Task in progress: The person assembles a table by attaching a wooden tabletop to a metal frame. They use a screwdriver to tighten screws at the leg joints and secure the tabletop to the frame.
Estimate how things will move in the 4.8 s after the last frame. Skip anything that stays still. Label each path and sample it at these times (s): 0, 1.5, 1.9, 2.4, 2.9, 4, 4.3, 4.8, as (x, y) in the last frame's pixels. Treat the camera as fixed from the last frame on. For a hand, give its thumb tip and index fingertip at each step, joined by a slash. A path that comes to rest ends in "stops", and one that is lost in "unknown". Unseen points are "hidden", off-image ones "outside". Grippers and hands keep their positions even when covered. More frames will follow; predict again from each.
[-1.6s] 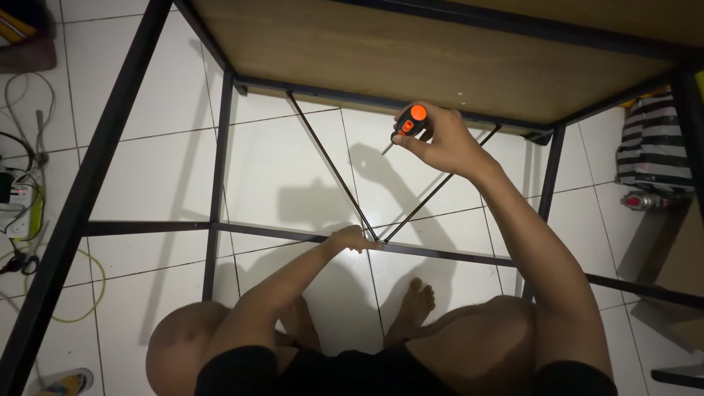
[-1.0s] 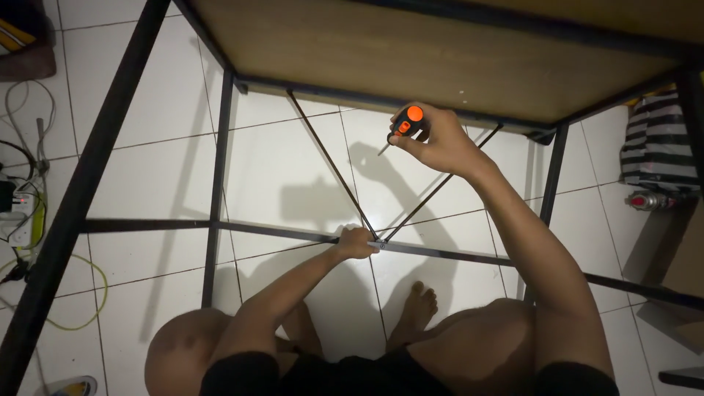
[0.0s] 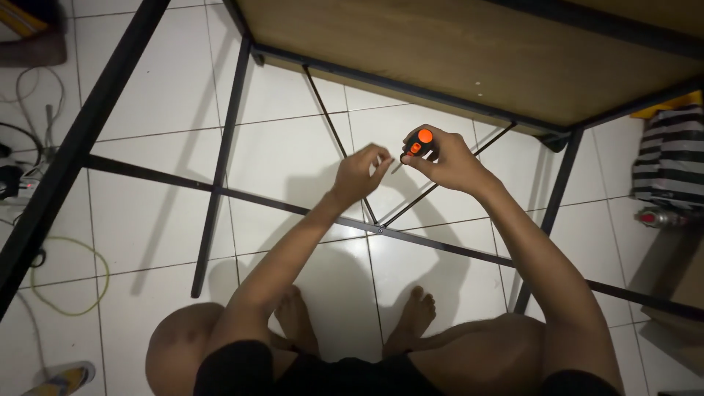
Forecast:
black and orange screwdriver: (416, 145) (424, 179) (421, 185) (413, 195) (407, 199) (392, 198) (392, 197) (385, 196)
left hand: (390, 160)/(385, 158) (371, 233)/(372, 224) (369, 221)/(370, 217) (360, 225)/(355, 220) (374, 225)/(375, 207) (377, 178)/(378, 174) (374, 197)/(378, 188) (385, 204)/(378, 191)
right hand: (401, 158)/(407, 146) (412, 191)/(417, 179) (410, 197)/(413, 185) (404, 207)/(404, 194) (401, 210)/(399, 199) (389, 211)/(386, 198) (391, 208)/(385, 195) (372, 199)/(393, 207)

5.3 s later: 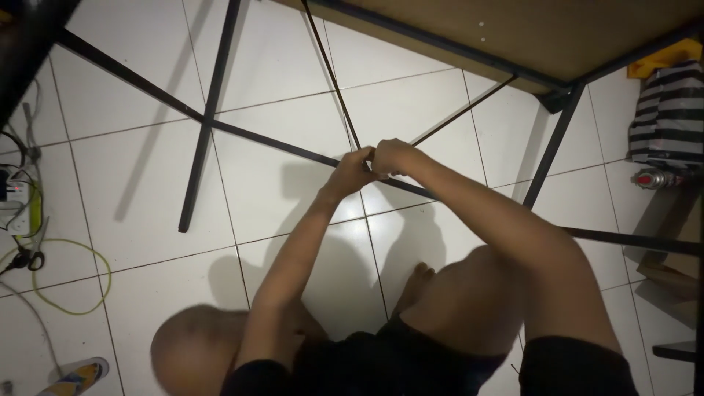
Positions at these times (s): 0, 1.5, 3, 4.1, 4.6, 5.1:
left hand: (385, 174)/(380, 158) (379, 177)/(379, 165) (368, 170)/(370, 168) (372, 176)/(372, 168) (378, 180)/(376, 170) (373, 173)/(370, 170)
right hand: (386, 174)/(387, 172) (370, 179)/(381, 168) (363, 170)/(382, 169) (368, 180)/(370, 178) (371, 175)/(381, 176) (358, 167)/(381, 167)

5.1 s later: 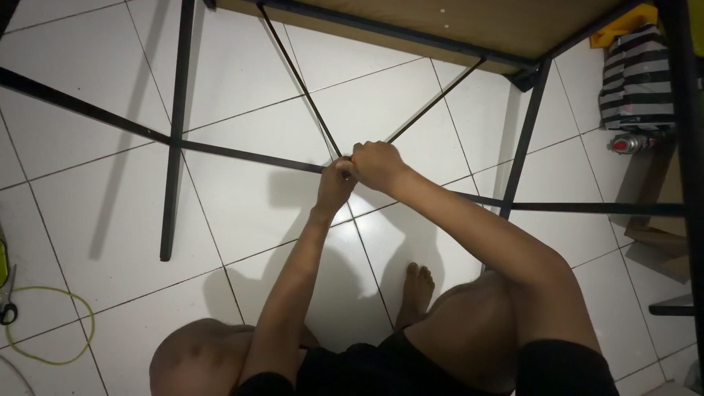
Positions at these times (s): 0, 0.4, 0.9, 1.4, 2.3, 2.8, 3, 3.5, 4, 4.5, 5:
left hand: (358, 172)/(355, 169) (349, 169)/(352, 162) (359, 167)/(356, 161) (360, 169)/(358, 163) (360, 166)/(360, 158) (360, 167)/(358, 160) (360, 167)/(356, 161) (326, 181)/(328, 176) (340, 177)/(344, 170) (341, 179)/(346, 172) (334, 171)/(343, 171)
right hand: (342, 167)/(365, 164) (348, 176)/(347, 152) (346, 168)/(360, 152) (350, 166)/(361, 157) (356, 174)/(355, 158) (351, 168)/(360, 158) (355, 175)/(351, 164) (338, 162)/(356, 158) (349, 166)/(351, 153) (347, 172)/(345, 148) (351, 174)/(345, 149)

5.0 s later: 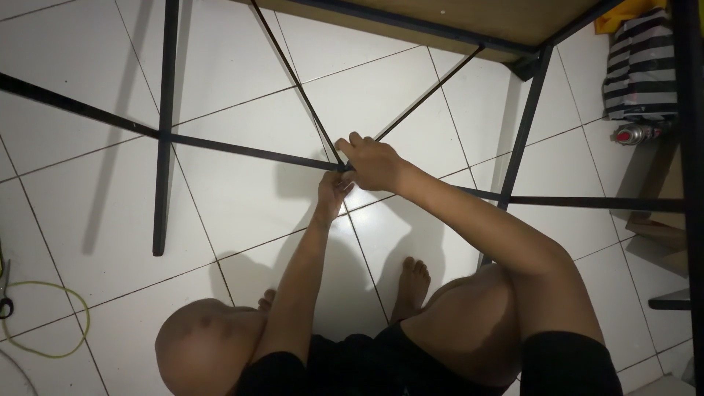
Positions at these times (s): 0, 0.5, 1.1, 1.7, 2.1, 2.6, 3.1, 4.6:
black and orange screwdriver: (349, 165) (346, 168) hidden hidden hidden (348, 162) (351, 159) (368, 147)
left hand: (333, 169)/(342, 170) (337, 166)/(350, 171) (343, 164)/(352, 169) (350, 182)/(347, 169) (346, 172)/(349, 169) (350, 172)/(349, 167) (352, 171)/(347, 167) (351, 181)/(350, 171)
right hand: (350, 176)/(344, 150) (346, 172)/(340, 156) (349, 173)/(342, 152) (349, 173)/(342, 158) (346, 173)/(343, 154) (347, 168)/(344, 152) (353, 160)/(350, 151) (365, 148)/(366, 141)

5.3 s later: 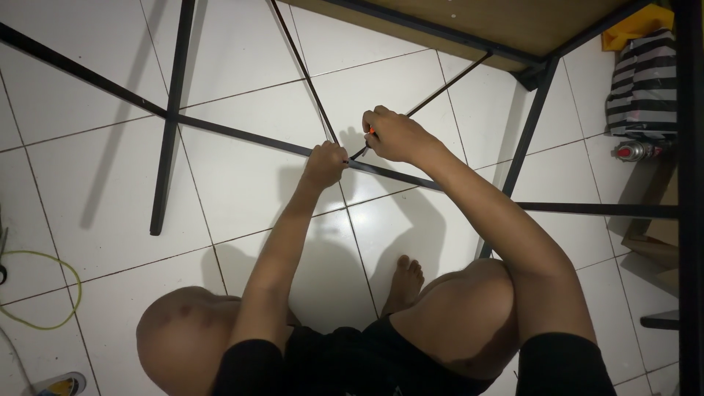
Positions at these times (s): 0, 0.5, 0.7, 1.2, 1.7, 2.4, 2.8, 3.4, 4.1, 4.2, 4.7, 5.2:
small black screw: (348, 162) (335, 184) (335, 184) (341, 194) stops
left hand: (346, 165)/(344, 162) (338, 186)/(337, 185) (334, 188)/(336, 187) (318, 167)/(319, 162) (339, 166)/(344, 162) (341, 164)/(346, 165) (340, 169)/(343, 163) (339, 166)/(344, 163) (340, 171)/(343, 170) (340, 171)/(342, 169) (342, 171)/(345, 171) (341, 171)/(337, 163)

